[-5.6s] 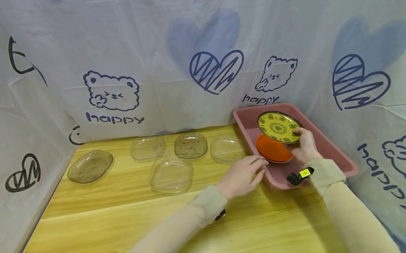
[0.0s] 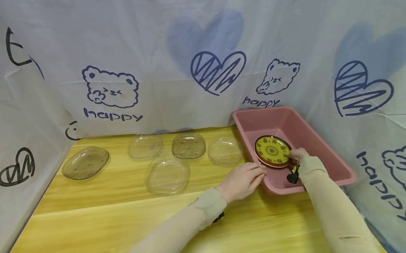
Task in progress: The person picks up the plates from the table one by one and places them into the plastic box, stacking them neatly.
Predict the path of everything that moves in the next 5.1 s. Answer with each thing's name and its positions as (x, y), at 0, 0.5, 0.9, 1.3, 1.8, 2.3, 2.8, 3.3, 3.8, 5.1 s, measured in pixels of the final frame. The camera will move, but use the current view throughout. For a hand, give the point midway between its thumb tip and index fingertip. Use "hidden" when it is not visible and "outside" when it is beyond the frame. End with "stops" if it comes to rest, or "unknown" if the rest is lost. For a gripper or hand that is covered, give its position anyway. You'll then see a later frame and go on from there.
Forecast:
left hand: (261, 172) (261, 172) (261, 172) (250, 166) (210, 152) (168, 148) (156, 155) (155, 157) (156, 159) (156, 165)
right hand: (283, 155) (285, 154) (289, 146) (282, 128) (256, 119) (220, 136) (204, 151) (200, 159) (198, 162) (197, 163)

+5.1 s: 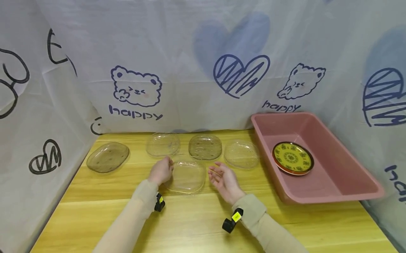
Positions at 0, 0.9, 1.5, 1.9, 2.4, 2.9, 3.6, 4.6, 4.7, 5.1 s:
clear gold-rimmed square plate: (186, 176) (187, 173) (185, 178) (189, 176) (196, 172) (203, 167) (213, 168) (218, 167) (219, 166) (223, 163)
left hand: (174, 164) (172, 165) (172, 164) (176, 164) (181, 158) (188, 157) (196, 157) (197, 155) stops
right hand: (214, 164) (214, 167) (214, 163) (219, 162) (222, 158) (223, 155) (220, 161) (225, 163) (226, 162) (231, 160)

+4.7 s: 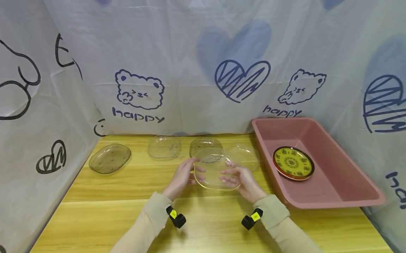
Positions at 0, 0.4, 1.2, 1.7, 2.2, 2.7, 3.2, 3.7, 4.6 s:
clear gold-rimmed square plate: (217, 169) (222, 166) (240, 151) (262, 145) (280, 141) (291, 139) (297, 142) (297, 146) (297, 154)
left hand: (197, 157) (199, 157) (213, 154) (228, 154) (247, 158) (270, 170) (281, 183) stops
right hand: (226, 165) (230, 163) (248, 153) (267, 147) (283, 143) (292, 142) (300, 143) (300, 145) (299, 150)

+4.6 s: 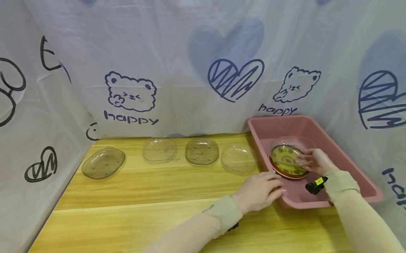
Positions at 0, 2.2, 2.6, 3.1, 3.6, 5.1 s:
left hand: (279, 185) (279, 184) (279, 185) (279, 185) (278, 184) (234, 169)

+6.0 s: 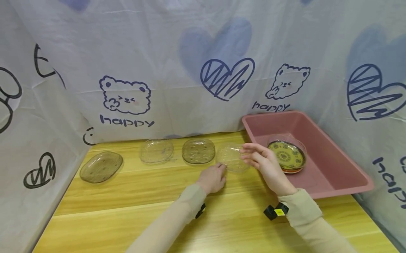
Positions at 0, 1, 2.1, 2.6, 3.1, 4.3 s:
clear textured square plate: (233, 157) (219, 179) (201, 184) stops
left hand: (223, 170) (201, 174) (185, 167) (187, 171) (187, 175) (186, 171)
right hand: (241, 148) (228, 158) (219, 165) (218, 166) stops

